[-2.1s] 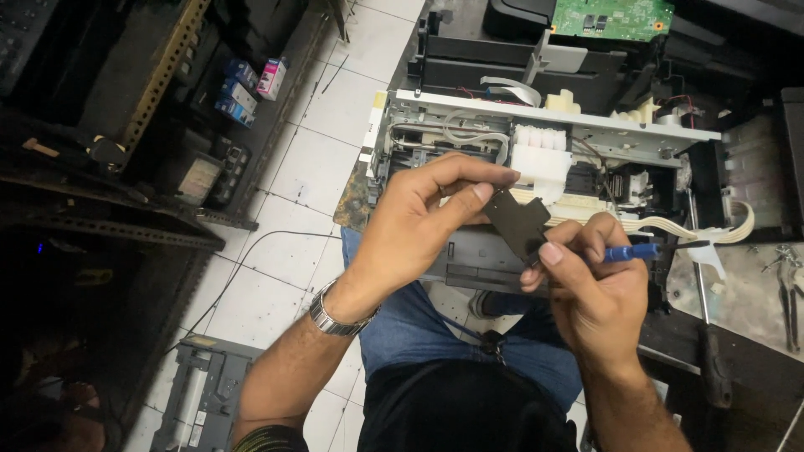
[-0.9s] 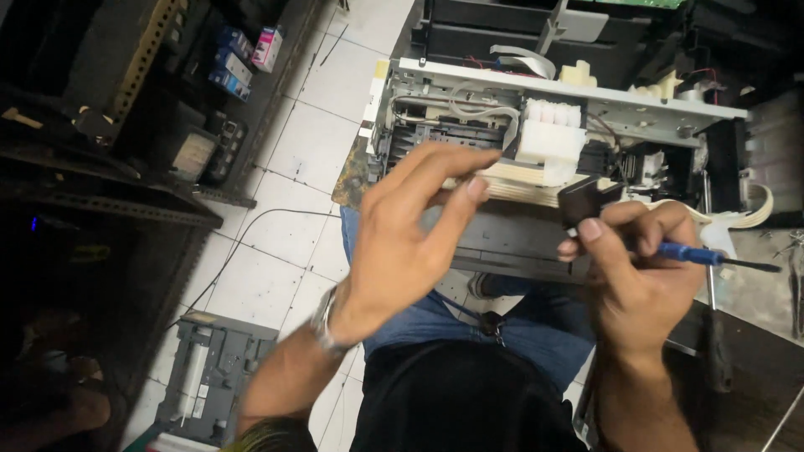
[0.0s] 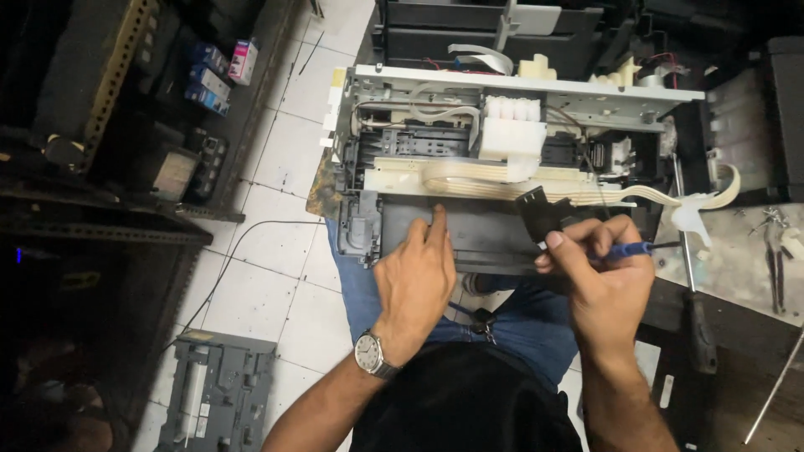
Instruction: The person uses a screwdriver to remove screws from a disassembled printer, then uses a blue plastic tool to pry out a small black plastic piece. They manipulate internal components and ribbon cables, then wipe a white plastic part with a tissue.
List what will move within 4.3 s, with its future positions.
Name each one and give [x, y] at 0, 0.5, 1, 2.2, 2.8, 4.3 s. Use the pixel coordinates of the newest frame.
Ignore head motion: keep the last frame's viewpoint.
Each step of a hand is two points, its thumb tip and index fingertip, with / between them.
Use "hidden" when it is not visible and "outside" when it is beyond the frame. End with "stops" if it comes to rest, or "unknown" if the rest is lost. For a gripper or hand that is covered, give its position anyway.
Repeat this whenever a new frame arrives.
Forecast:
small black plastic piece: [541, 213] [538, 208] [530, 211] [533, 229] [531, 221] [537, 233]
blue-handled screwdriver: [632, 249] [626, 242] [624, 236] [575, 228] [601, 236] [642, 280]
left hand: [446, 235]/[442, 211] [453, 232]/[459, 228] [484, 236]/[493, 240] [487, 219]/[503, 231] [498, 231]/[505, 231] [518, 252]/[513, 245]
right hand: [554, 233]/[595, 252] [553, 228]/[592, 245] [554, 226]/[588, 242] [527, 242]/[530, 244] [538, 236]/[560, 246] [556, 252]/[599, 274]

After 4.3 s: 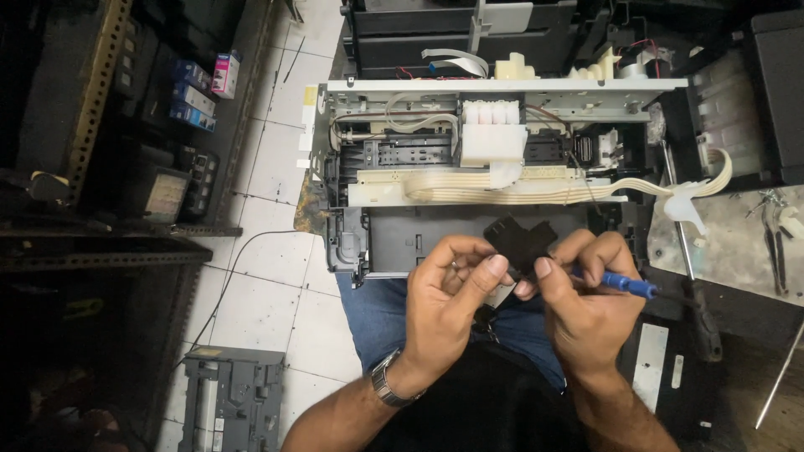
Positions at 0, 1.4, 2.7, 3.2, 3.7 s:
small black plastic piece: [519, 242] [527, 241] [521, 276] [523, 275] [564, 280]
blue-handled screwdriver: [628, 285] [612, 291] [720, 320] outside outside
left hand: [500, 264]/[496, 256] [507, 281]/[503, 281] [501, 305]/[492, 249] [501, 294]/[488, 243] [541, 295]/[522, 236]
right hand: [540, 261]/[585, 280] [546, 261]/[574, 289] [654, 292]/[628, 303] outside/[798, 268] outside

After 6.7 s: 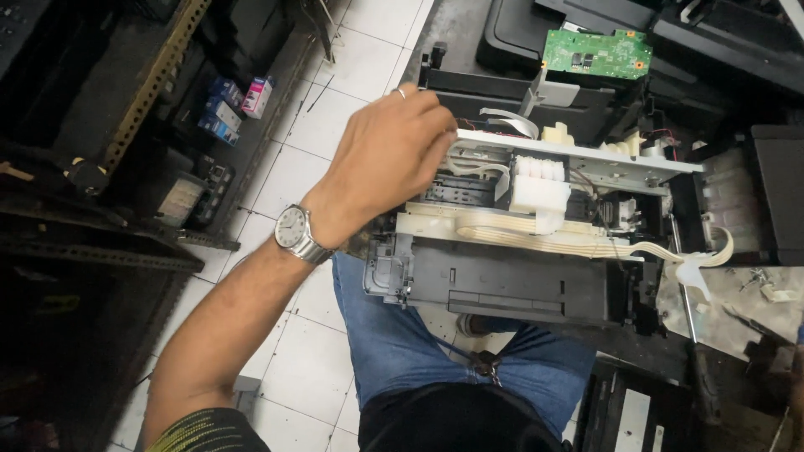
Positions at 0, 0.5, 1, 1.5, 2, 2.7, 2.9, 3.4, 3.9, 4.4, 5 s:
white ribbon cable with blue tip: [500, 175] [499, 180] [497, 186] [496, 191] [496, 182] [492, 189] hidden hidden hidden hidden hidden
left hand: [452, 131]/[445, 138] [493, 174]/[479, 197] [472, 177]/[482, 184] [480, 170]/[475, 180] [465, 148]/[460, 170] [475, 159]/[488, 168] [478, 175]/[491, 186] [486, 180]/[496, 185] [499, 197]/[493, 197] [492, 189]/[480, 194] [491, 188]/[470, 198]

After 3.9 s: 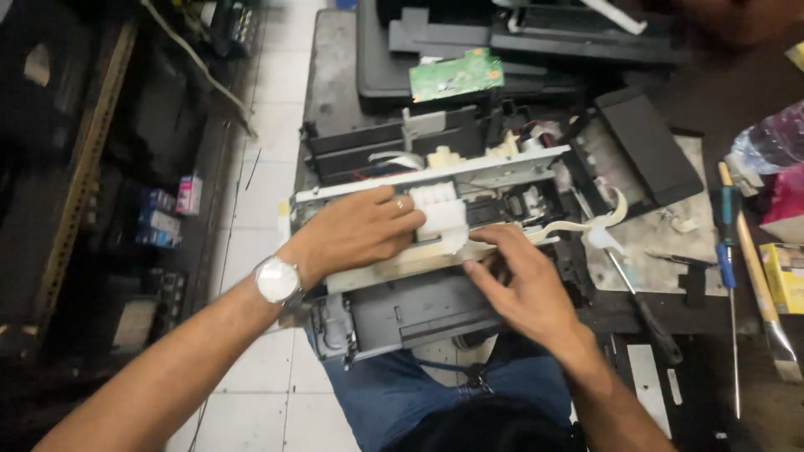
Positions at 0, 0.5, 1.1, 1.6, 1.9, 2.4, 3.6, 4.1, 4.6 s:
left hand: [406, 229]/[401, 230] [398, 223]/[389, 232] [397, 222]/[380, 238] [395, 225]/[377, 240] [396, 224]/[377, 239] [387, 229]/[377, 241] [380, 201]/[384, 199] [381, 195]/[382, 192] [384, 186]/[381, 189]
right hand: [468, 264]/[469, 236] [437, 248]/[468, 224] [421, 243]/[459, 200] [420, 239]/[453, 211] [422, 239]/[451, 212] [422, 239]/[454, 207] [432, 238]/[451, 200] [434, 238]/[452, 200] [410, 234]/[448, 193]

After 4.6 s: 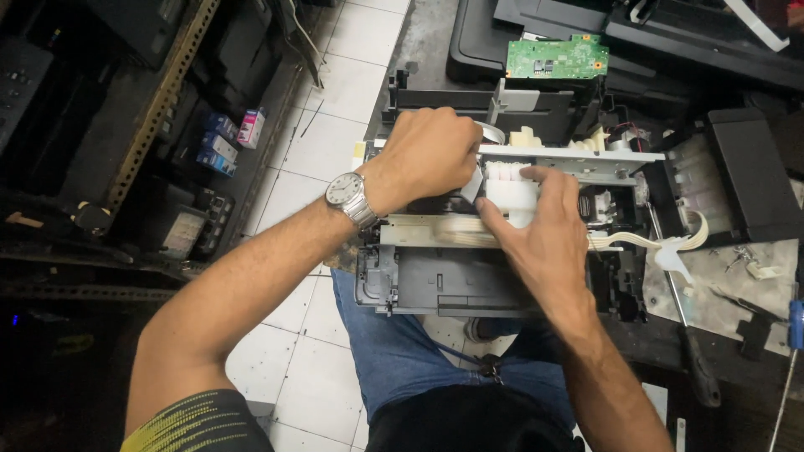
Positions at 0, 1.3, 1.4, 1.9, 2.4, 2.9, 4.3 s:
white ribbon cable with blue tip: [472, 186] hidden hidden hidden hidden hidden [471, 206]
print carriage with white ink dampers: [510, 188] [528, 190] [529, 189] [527, 190] [526, 190] [526, 190] [532, 188]
left hand: [465, 152]/[460, 155] [487, 162]/[471, 173] [487, 166]/[476, 175] [485, 166]/[481, 172] [493, 164]/[482, 176] [491, 166]/[482, 172] [374, 228]/[377, 225]
right hand: [481, 204]/[528, 174] [504, 207]/[551, 183] [504, 207]/[549, 182] [505, 207]/[549, 179] [507, 210]/[547, 179] [507, 208]/[547, 179] [618, 247]/[623, 272]

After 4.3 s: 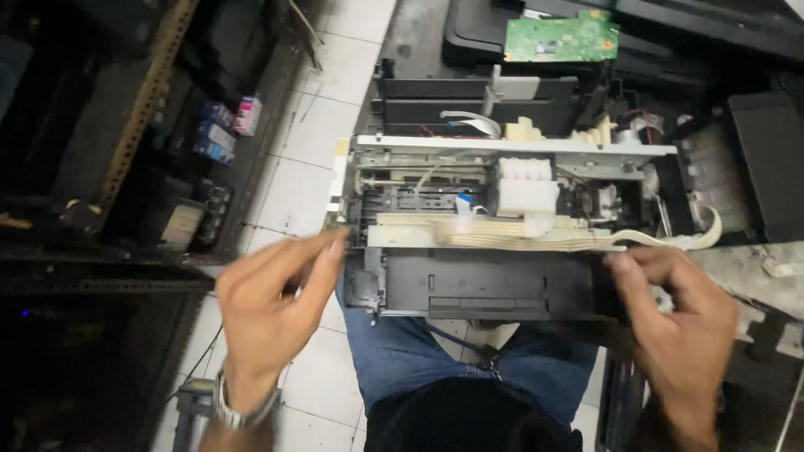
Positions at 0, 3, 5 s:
left hand: [346, 247]/[350, 242] [361, 182]/[362, 189] [376, 200]/[379, 202]

